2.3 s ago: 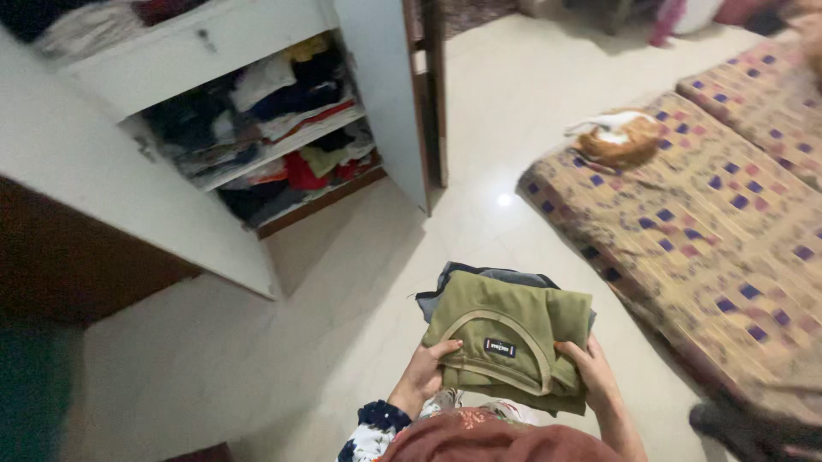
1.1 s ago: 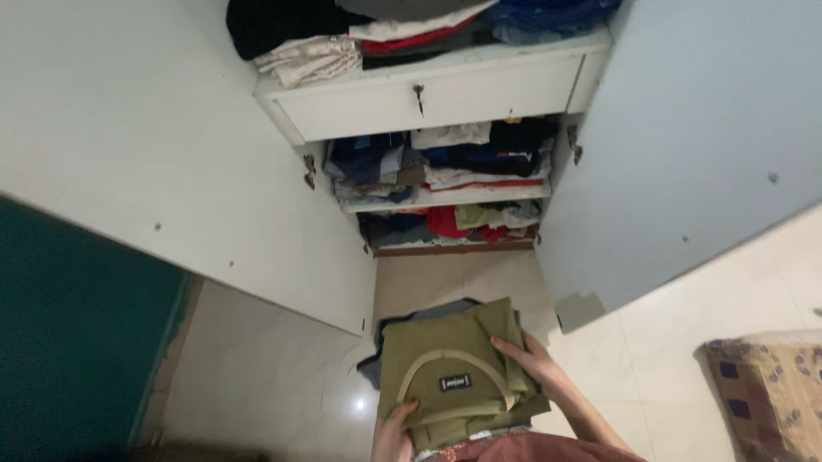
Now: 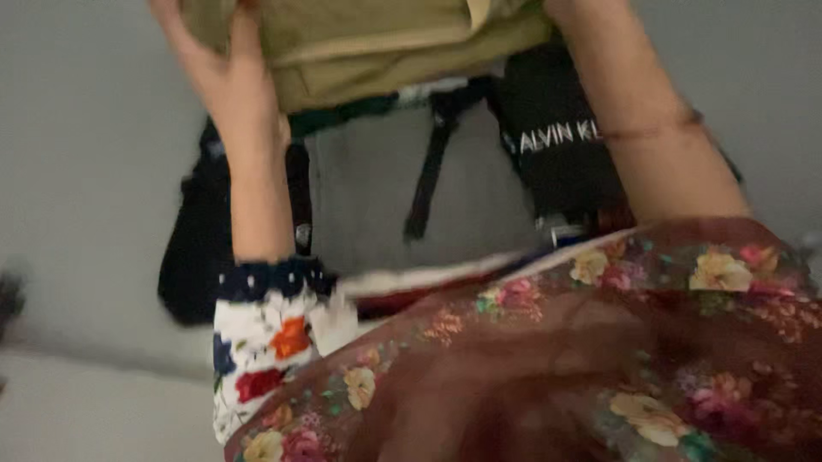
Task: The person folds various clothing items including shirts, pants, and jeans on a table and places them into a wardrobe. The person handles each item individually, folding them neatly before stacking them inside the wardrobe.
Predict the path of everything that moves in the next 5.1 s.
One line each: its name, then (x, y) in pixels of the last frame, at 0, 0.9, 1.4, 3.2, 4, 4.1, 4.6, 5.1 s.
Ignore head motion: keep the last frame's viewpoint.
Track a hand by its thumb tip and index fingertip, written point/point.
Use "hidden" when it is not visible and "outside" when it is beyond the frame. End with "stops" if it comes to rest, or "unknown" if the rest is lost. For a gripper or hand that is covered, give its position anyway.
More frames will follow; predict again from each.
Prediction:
olive green T-shirt stack: (385, 45) (407, 16) (421, 9) (421, 9) hidden hidden hidden hidden
left hand: (249, 23)/outside (333, 43)/(328, 21) outside (518, 71)/(508, 46) outside outside unknown
right hand: outside outside (402, 5)/outside outside/(715, 447) outside outside unknown

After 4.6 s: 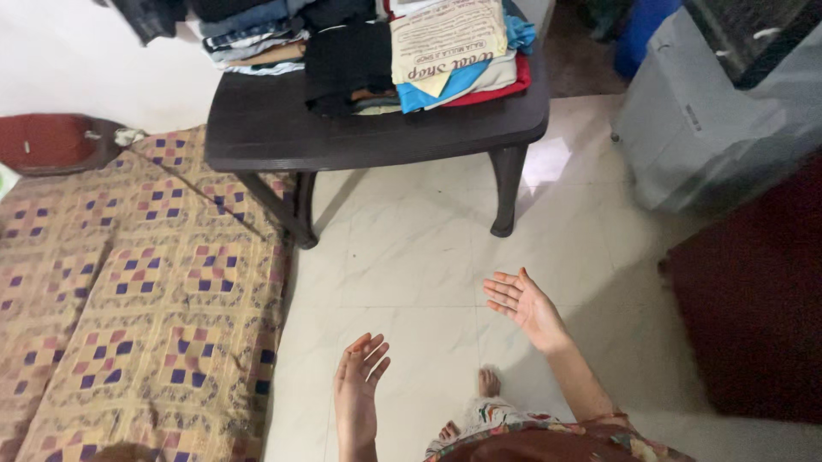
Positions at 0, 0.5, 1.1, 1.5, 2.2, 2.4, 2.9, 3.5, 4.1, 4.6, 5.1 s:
cream printed shop bag: (447, 41) (447, 41) (447, 41) (502, 62) (506, 42) (511, 51) (513, 58) (460, 165) (426, 360) outside outside
left hand: (355, 349)/(369, 337) (428, 230)/(439, 223) (454, 144)/(459, 144) (446, 114)/(438, 120) (460, 67)/(452, 72) (467, 95)/(462, 100) (475, 90)/(473, 96) (439, 217)/(437, 217) (480, 405)/(466, 405) outside outside
right hand: (526, 270)/(495, 277) (577, 186)/(548, 194) (576, 142)/(563, 147) (574, 73)/(572, 78) (548, 49)/(550, 44) (556, 49)/(553, 44) (550, 57)/(565, 51) (486, 147)/(475, 141) (399, 308)/(378, 315) (399, 450)/outside outside

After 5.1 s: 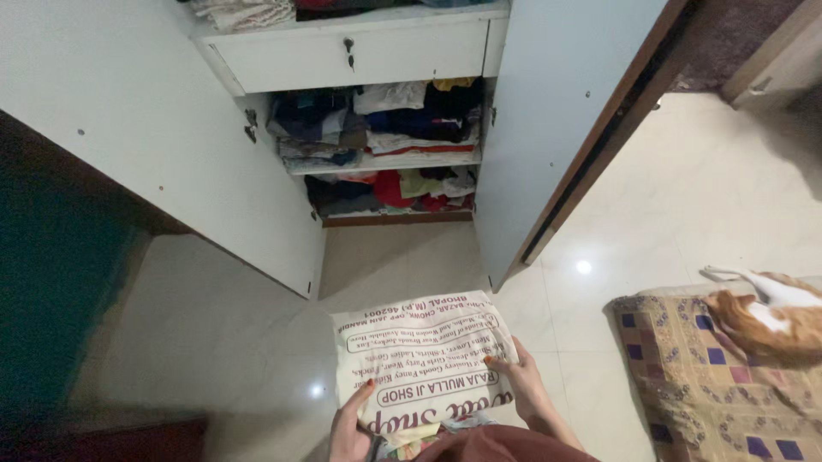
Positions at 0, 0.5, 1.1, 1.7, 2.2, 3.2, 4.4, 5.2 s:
cream printed shop bag: (424, 363) (383, 205) (310, 68) outside outside outside hidden hidden
left hand: (370, 384)/(377, 370) (341, 233)/(347, 230) (275, 117)/(279, 121) outside outside outside (417, 326)/(405, 338) (700, 448)/(680, 460)
right hand: (488, 361)/(490, 337) (439, 208)/(444, 194) (372, 78)/(382, 63) outside outside outside (235, 215)/(245, 228) outside

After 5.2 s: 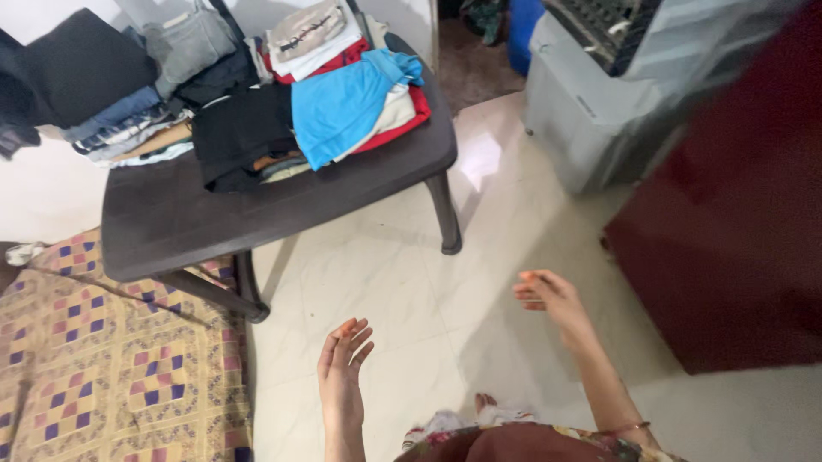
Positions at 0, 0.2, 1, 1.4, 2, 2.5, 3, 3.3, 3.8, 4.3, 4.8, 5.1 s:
bright blue garment: (349, 103) (349, 103) (349, 103) (426, 151) (417, 158) (437, 180) (421, 209) (491, 240) (462, 332) (489, 392) outside outside
left hand: (342, 333)/(355, 324) (332, 319)/(340, 311) (367, 167)/(373, 166) (367, 169)/(360, 167) (365, 168)/(355, 171) (391, 189)/(385, 189) (387, 213)/(371, 196) (442, 229)/(442, 223) (449, 279)/(473, 281) (526, 343)/(539, 363) outside outside
right hand: (533, 280)/(524, 279) (474, 245)/(465, 248) (470, 149)/(476, 147) (495, 124)/(498, 130) (468, 121)/(496, 104) (491, 160)/(515, 146) (489, 206)/(510, 200) (563, 252)/(588, 251) (481, 400)/(499, 423) (444, 460)/outside outside outside

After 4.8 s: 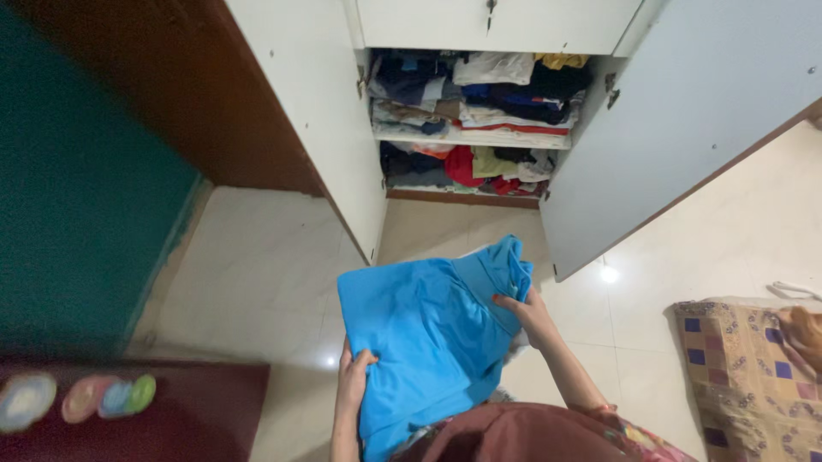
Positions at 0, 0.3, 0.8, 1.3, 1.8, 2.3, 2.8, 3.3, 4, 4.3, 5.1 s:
bright blue garment: (430, 336) (449, 289) (443, 129) outside outside outside outside outside hidden hidden hidden
left hand: (370, 357)/(369, 336) (393, 291)/(392, 273) (382, 130)/(375, 113) outside outside outside outside (294, 20)/(285, 27) (475, 461)/outside outside outside
right hand: (500, 303)/(501, 286) (511, 266)/(512, 253) (505, 100)/(508, 95) outside outside outside outside outside (393, 413)/(389, 441) outside outside

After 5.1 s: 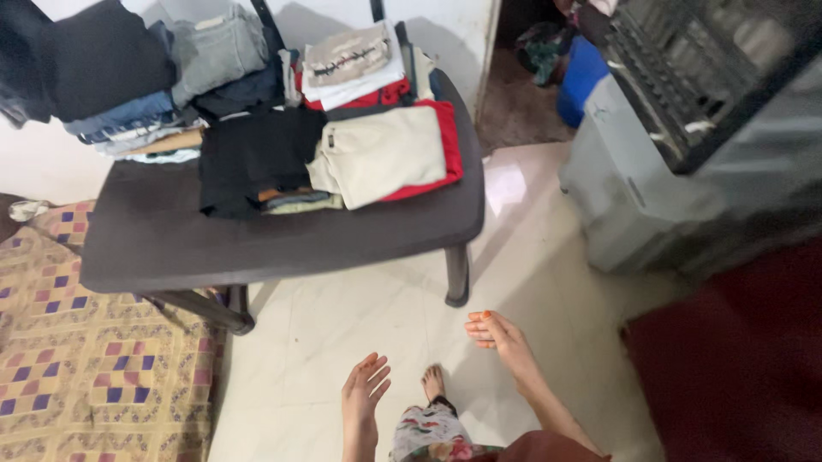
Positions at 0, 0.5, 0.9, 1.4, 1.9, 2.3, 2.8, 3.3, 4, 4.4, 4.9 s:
cream V-neck sweater: (379, 154) (379, 154) (379, 154) (385, 123) (402, 120) (434, 136) (433, 138) (443, 194) (440, 435) outside outside
left hand: (366, 364)/(375, 354) (381, 222)/(385, 222) (369, 194)/(367, 198) (342, 187)/(340, 190) (360, 183)/(357, 193) (394, 208)/(397, 220) (393, 185)/(389, 191) (400, 265)/(394, 265) outside outside outside
right hand: (491, 314)/(473, 318) (499, 222)/(488, 226) (488, 173)/(479, 179) (462, 159)/(458, 164) (443, 151)/(453, 151) (481, 152)/(490, 153) (478, 160)/(486, 162) (467, 201)/(467, 193) (417, 370)/(400, 358) outside outside

